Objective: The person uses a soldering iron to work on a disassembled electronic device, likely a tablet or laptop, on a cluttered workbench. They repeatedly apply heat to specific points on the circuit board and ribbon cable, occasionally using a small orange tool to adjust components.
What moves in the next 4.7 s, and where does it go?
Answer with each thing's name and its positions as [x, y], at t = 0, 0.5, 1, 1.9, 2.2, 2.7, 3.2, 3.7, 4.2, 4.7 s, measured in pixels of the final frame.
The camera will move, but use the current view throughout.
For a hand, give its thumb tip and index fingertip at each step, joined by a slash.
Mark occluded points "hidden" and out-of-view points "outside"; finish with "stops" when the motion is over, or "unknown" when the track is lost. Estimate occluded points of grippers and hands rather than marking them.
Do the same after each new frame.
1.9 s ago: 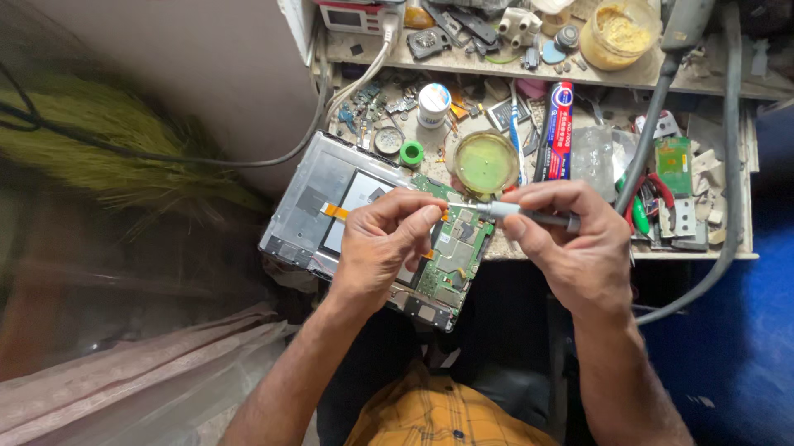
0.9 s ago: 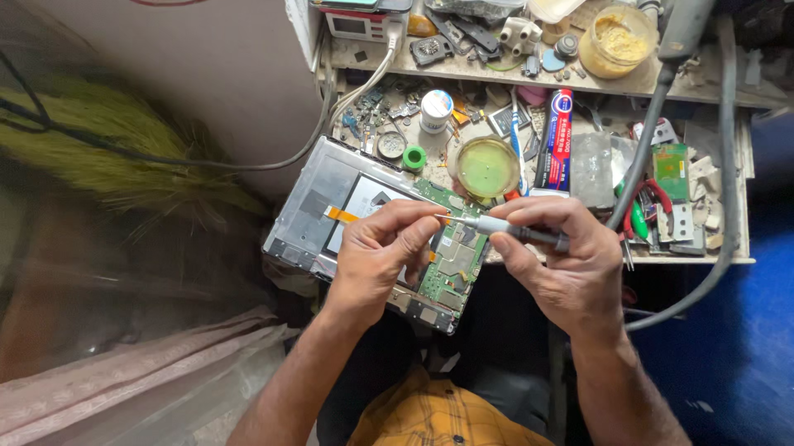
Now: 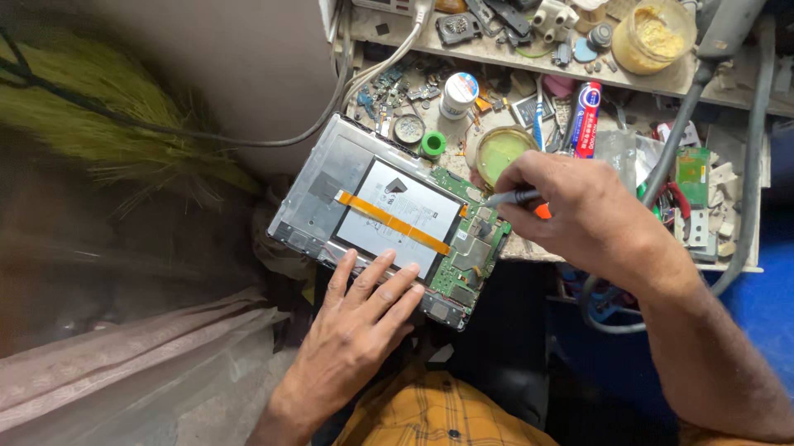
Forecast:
grey precision screwdriver: [511, 198] [487, 189] [494, 196] [493, 196] [488, 196] [600, 144] [595, 170] [548, 160] [566, 202] [516, 254]
left hand: [410, 328]/[419, 286] [397, 317]/[417, 286] [400, 317]/[418, 289] [399, 314]/[418, 286] [398, 314]/[417, 284] [388, 319]/[413, 285] [392, 316]/[419, 287] [393, 323]/[416, 296] [371, 295]/[372, 271] [453, 256]/[452, 241]
right hand: [500, 210]/[507, 191] [475, 210]/[493, 186] [458, 203]/[456, 158] [462, 201]/[457, 155] [475, 211]/[481, 170] [575, 150]/[579, 136] [576, 174]/[584, 162] [529, 164]/[537, 158] [555, 207]/[560, 197] [508, 268]/[522, 252]

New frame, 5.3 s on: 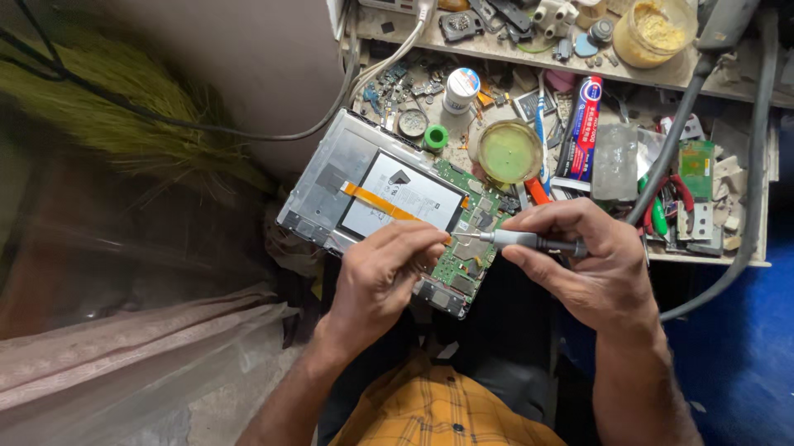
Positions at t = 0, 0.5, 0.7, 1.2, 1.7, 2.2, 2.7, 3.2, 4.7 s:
grey precision screwdriver: [524, 240] [516, 252] [515, 252] [505, 249] [483, 245] hidden hidden hidden [476, 229]
left hand: [427, 253]/[443, 230] [435, 259]/[445, 237] [437, 259]/[447, 238] [418, 289]/[414, 252] [395, 304]/[415, 270] [397, 302]/[417, 270] stops
right hand: [514, 254]/[529, 227] [504, 265]/[516, 237] [502, 265]/[513, 236] [490, 264]/[490, 236] [474, 264]/[475, 236] [448, 264]/[461, 233] [455, 263]/[481, 239] [432, 265]/[423, 228] [485, 232]/[487, 224]

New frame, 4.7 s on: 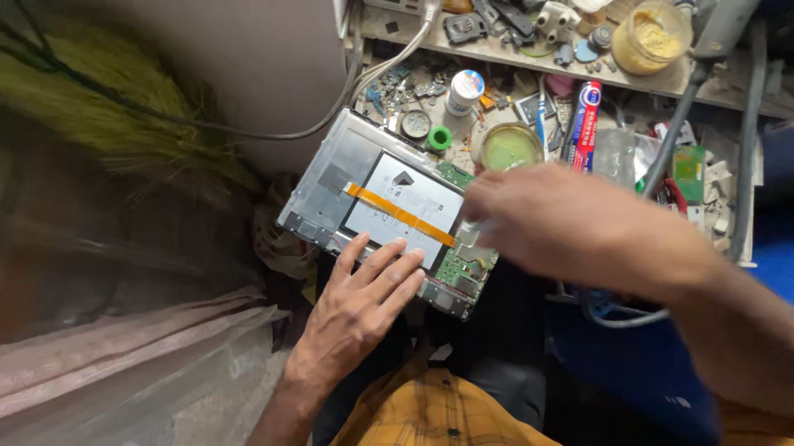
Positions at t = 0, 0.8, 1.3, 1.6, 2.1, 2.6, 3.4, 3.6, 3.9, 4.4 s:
grey precision screwdriver: [479, 227] [578, 181] [594, 169] [587, 168] [583, 180] [537, 200] [533, 217] [533, 217] [529, 216] [527, 220]
left hand: [400, 298]/[417, 272] [404, 299]/[425, 275] [406, 295]/[422, 277] [404, 295]/[422, 275] [452, 239]/[453, 215] [484, 211]/[492, 193] [449, 219]/[465, 206] stops
right hand: [489, 230]/[489, 221] [561, 181]/[572, 165] [570, 177]/[581, 164] [563, 173]/[574, 160] [597, 165]/[589, 171] [551, 184]/[541, 193] [527, 232]/[529, 213] [524, 232]/[528, 210] stops

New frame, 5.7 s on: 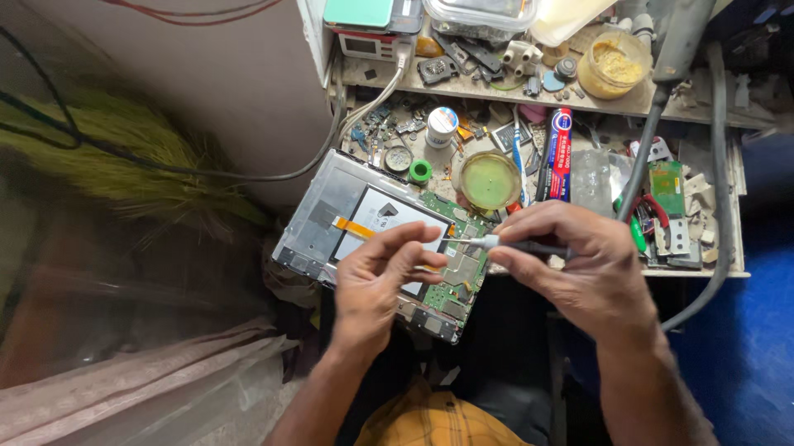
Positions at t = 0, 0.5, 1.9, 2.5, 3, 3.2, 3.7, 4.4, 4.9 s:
grey precision screwdriver: [509, 244] [506, 276] [559, 217] [484, 180] [467, 175] [466, 175] [439, 170] hidden hidden
left hand: [415, 246]/[424, 228] [324, 338]/[341, 346] [378, 324]/[399, 335] [398, 305]/[415, 314] stops
right hand: [498, 260]/[505, 241] [501, 295]/[499, 271] [542, 229]/[541, 212] [466, 194]/[472, 184] [452, 190]/[457, 179] [452, 190]/[456, 179] [431, 182]/[436, 163] [433, 186]/[444, 166] [429, 189]/[429, 158]

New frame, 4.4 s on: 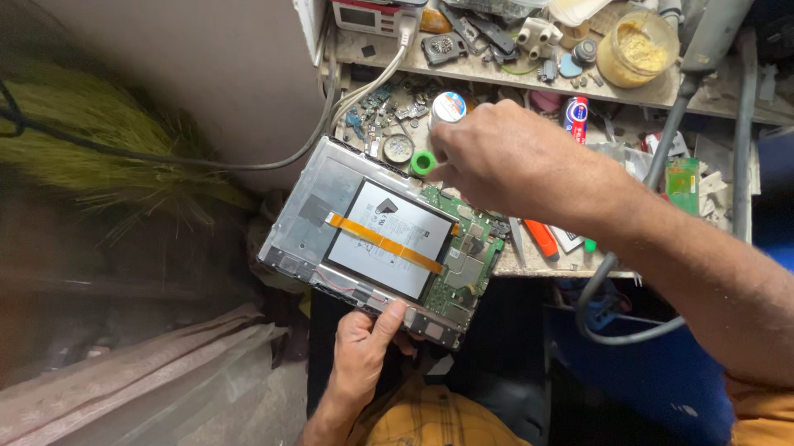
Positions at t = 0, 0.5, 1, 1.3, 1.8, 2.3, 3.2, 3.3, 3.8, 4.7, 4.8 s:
grey precision screwdriver: hidden hidden [467, 169] [491, 175] [505, 184] [500, 186] [531, 257] [522, 263] [512, 275] [628, 281] [630, 283]
left hand: [399, 308]/[416, 316] [399, 307]/[417, 315] [400, 307]/[416, 317] [399, 306]/[416, 315] [401, 308]/[418, 317] [400, 310]/[417, 318] [420, 312]/[428, 297] [430, 294]/[435, 268] [456, 284]/[460, 260] [322, 295]/[340, 293] [329, 301]/[340, 290]
right hand: [440, 185]/[452, 162] [437, 189]/[437, 153] [452, 186]/[442, 150] [467, 193]/[465, 159] [481, 200]/[477, 171] [478, 202]/[480, 174] [533, 252]/[536, 241] [526, 257]/[526, 249] [518, 258]/[512, 259] [624, 286]/[633, 267] [625, 288]/[637, 271]

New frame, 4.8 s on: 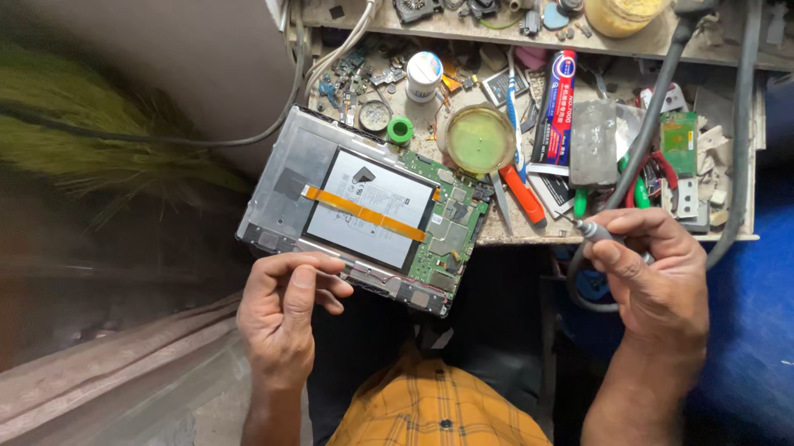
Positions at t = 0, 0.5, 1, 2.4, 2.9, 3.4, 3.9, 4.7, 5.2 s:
grey precision screwdriver: [610, 242] [610, 237] [610, 241] [559, 169] [540, 162] [553, 182] [523, 227] [519, 232] [516, 229]
left hand: [302, 273]/[314, 262] [290, 290]/[299, 279] [275, 293]/[286, 286] [420, 200]/[416, 190] [465, 146]/[464, 139] [438, 175]/[439, 170] [452, 219]/[460, 210] [443, 226]/[454, 216] [442, 223]/[453, 216]
right hand: [606, 247]/[618, 229] [609, 248]/[611, 228] [609, 253]/[619, 237] [547, 172]/[551, 154] [532, 164]/[535, 148] [545, 192]/[548, 171] [513, 241]/[514, 217] stops

